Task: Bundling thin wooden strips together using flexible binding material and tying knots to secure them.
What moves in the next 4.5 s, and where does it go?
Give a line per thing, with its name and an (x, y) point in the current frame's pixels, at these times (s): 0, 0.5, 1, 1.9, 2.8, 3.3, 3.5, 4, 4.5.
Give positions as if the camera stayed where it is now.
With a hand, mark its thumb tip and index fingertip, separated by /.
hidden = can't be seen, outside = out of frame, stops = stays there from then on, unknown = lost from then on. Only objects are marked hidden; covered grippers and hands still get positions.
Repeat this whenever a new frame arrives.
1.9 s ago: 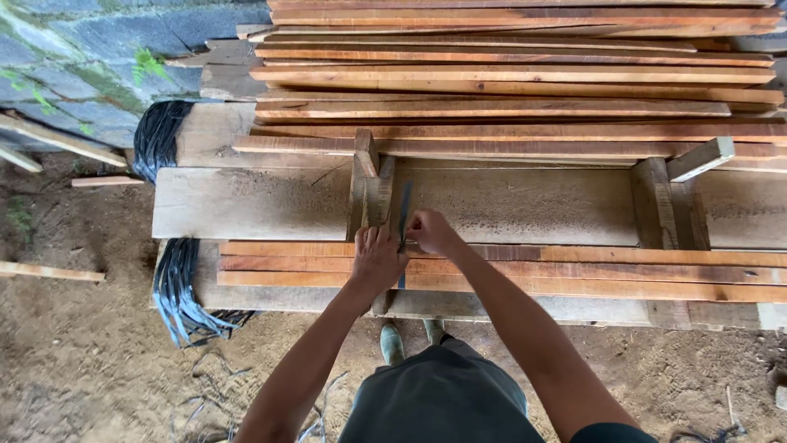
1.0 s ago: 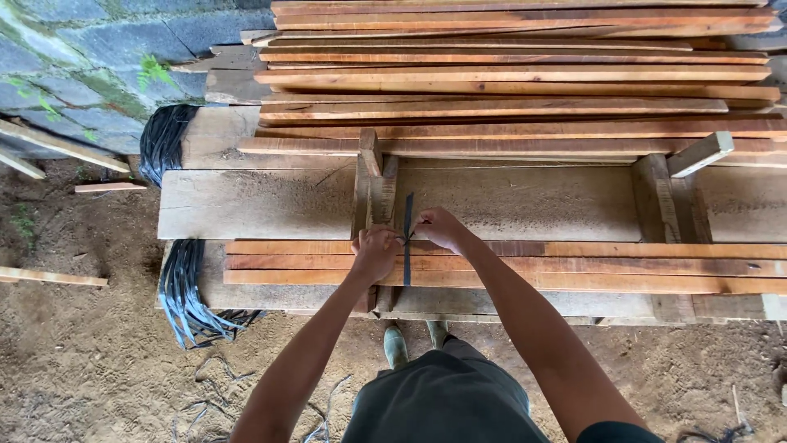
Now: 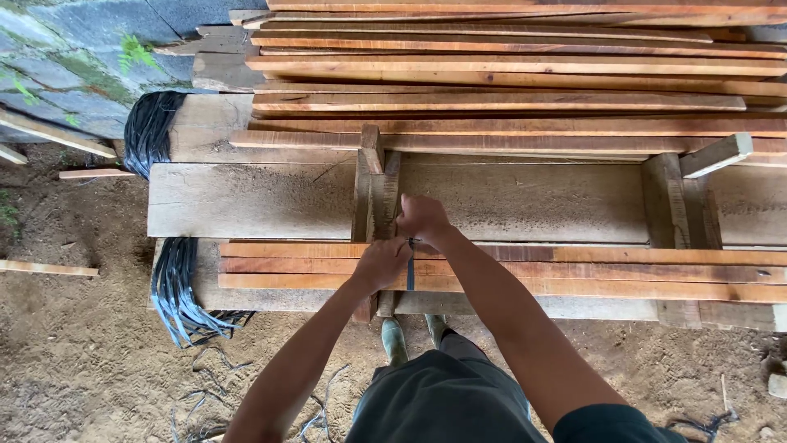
bundle of wooden strips: (529, 269) (529, 269) (522, 274) (524, 273) (527, 269) (517, 285) (514, 285) (525, 274) (529, 279)
left hand: (412, 247)/(401, 259) (413, 248)/(402, 267) (344, 232)/(342, 232) (342, 250)/(331, 238) (339, 299)/(322, 253) (284, 309)/(291, 273) (281, 307)/(287, 272) (194, 271)/(199, 268) (186, 275)/(186, 267)
right hand: (404, 214)/(411, 216) (406, 216)/(405, 204) (430, 216)/(440, 222) (444, 245)/(451, 242) (418, 257)/(429, 258) (350, 271)/(379, 267) (345, 276)/(370, 275) (353, 268)/(375, 262) (352, 269)/(375, 263)

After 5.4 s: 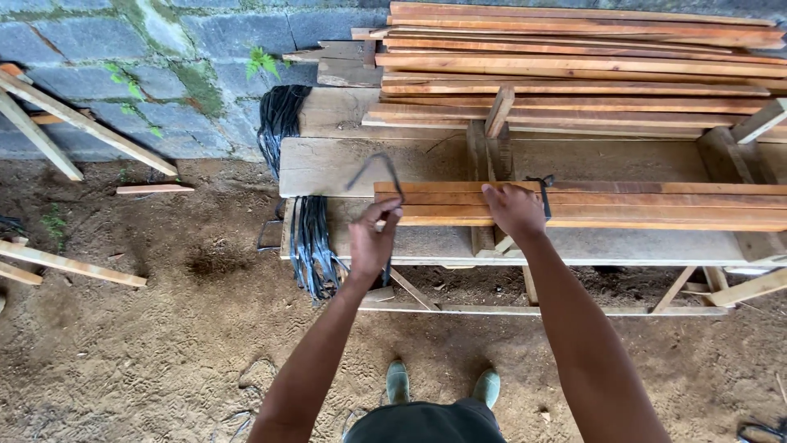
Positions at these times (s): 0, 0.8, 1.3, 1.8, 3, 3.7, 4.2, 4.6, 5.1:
black binding strap: (397, 197) (560, 234) (601, 211) (616, 162) (746, 128) (767, 130) (785, 145) (762, 154) (740, 181)
left hand: (402, 210)/(402, 198) (559, 223)/(566, 230) (568, 196)/(584, 202) (527, 142)/(541, 143) (703, 107)/(705, 120) (695, 108)/(703, 113) (762, 125)/(766, 134) (708, 174)/(741, 160) (716, 238)/(711, 178)
right hand: (487, 193)/(499, 201) (571, 244)/(564, 257) (679, 237)/(667, 239) (722, 178)/(700, 173) (756, 130)/(748, 131) outside (782, 156)/(772, 138) (762, 152)/(749, 160) (722, 174)/(712, 185)

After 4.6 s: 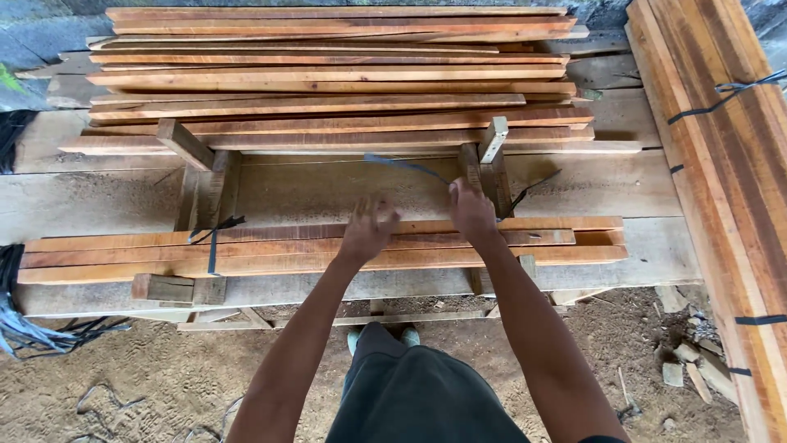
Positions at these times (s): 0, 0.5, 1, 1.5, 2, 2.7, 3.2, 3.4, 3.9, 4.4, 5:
black binding strap: (460, 188) (464, 211) (463, 219) (450, 215) (514, 206) (458, 223) (464, 236) (466, 243) (467, 257) (482, 296) (454, 249)
left hand: (388, 215)/(397, 206) (399, 284)/(392, 220) (401, 275)/(401, 228) (412, 308)/(426, 293) (432, 277)/(430, 267) (428, 299)/(438, 296) (435, 322)/(452, 311) (442, 322)/(454, 313) (463, 363)/(476, 355) (483, 308)/(506, 296) (457, 207)/(458, 199)
right hand: (454, 187)/(454, 193) (441, 205)/(445, 213) (441, 214)/(444, 222) (436, 217)/(432, 218) (438, 212)/(442, 210) (448, 199)/(454, 206) (471, 258)/(474, 233) (473, 285)/(476, 258) (470, 289)/(476, 255) (467, 227)/(463, 226) (475, 209)/(467, 206)

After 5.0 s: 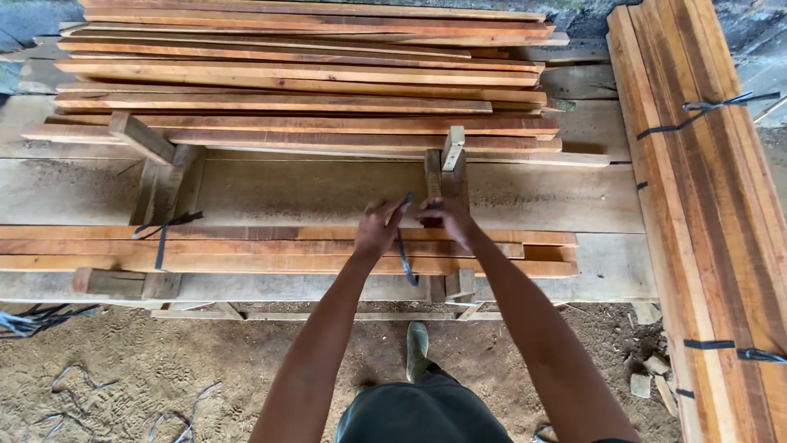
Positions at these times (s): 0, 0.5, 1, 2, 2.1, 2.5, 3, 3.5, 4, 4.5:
black binding strap: (402, 249) (402, 243) (402, 245) (403, 238) (407, 238) (417, 223) (416, 219) (408, 229) (419, 227) (410, 227)
left hand: (404, 208)/(407, 200) (405, 216)/(407, 211) (403, 216)/(400, 214) (407, 220)/(407, 216) (409, 219)/(409, 215) (419, 196)/(417, 194) (420, 204)/(418, 205) (411, 209)/(412, 217) (414, 205)/(425, 211) (383, 208)/(393, 211)
right hand: (426, 211)/(419, 207) (430, 207)/(424, 197) (427, 209)/(421, 208) (429, 204)/(424, 203) (432, 205)/(426, 203) (425, 208)/(420, 204) (421, 203)/(423, 204) (431, 222)/(429, 222) (426, 216)/(422, 210) (438, 212)/(432, 205)

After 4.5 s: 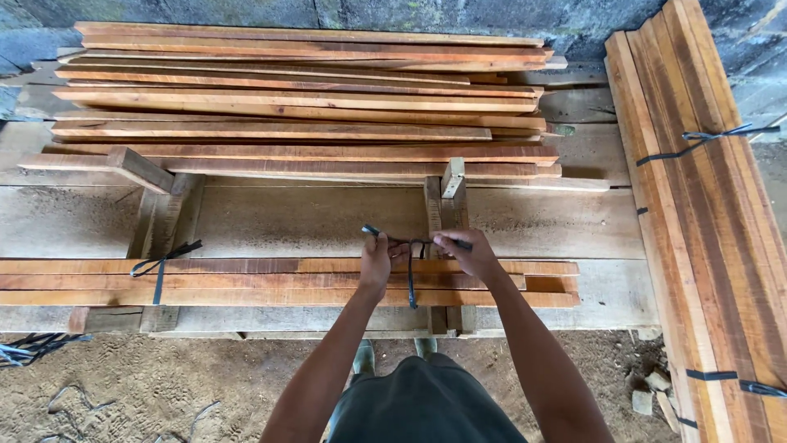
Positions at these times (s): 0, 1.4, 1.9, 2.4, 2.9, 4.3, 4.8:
left hand: (382, 235)/(392, 237) (413, 250)/(409, 250) (405, 246)/(403, 247) (416, 221)/(423, 233) (413, 247)/(412, 273) (415, 233)/(419, 254) (415, 256)/(416, 275)
right hand: (438, 241)/(432, 233) (423, 240)/(423, 238) (430, 227)/(434, 234) (422, 217)/(422, 226) (425, 210)/(429, 217) (419, 219)/(422, 223) (420, 210)/(424, 225)

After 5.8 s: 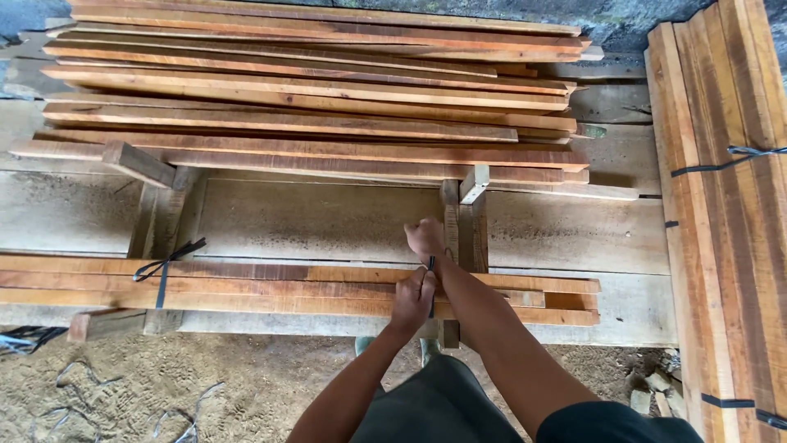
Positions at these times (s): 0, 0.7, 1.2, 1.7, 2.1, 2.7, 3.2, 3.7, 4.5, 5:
right hand: (410, 227)/(416, 241) (426, 220)/(429, 239) (407, 224)/(415, 237) stops

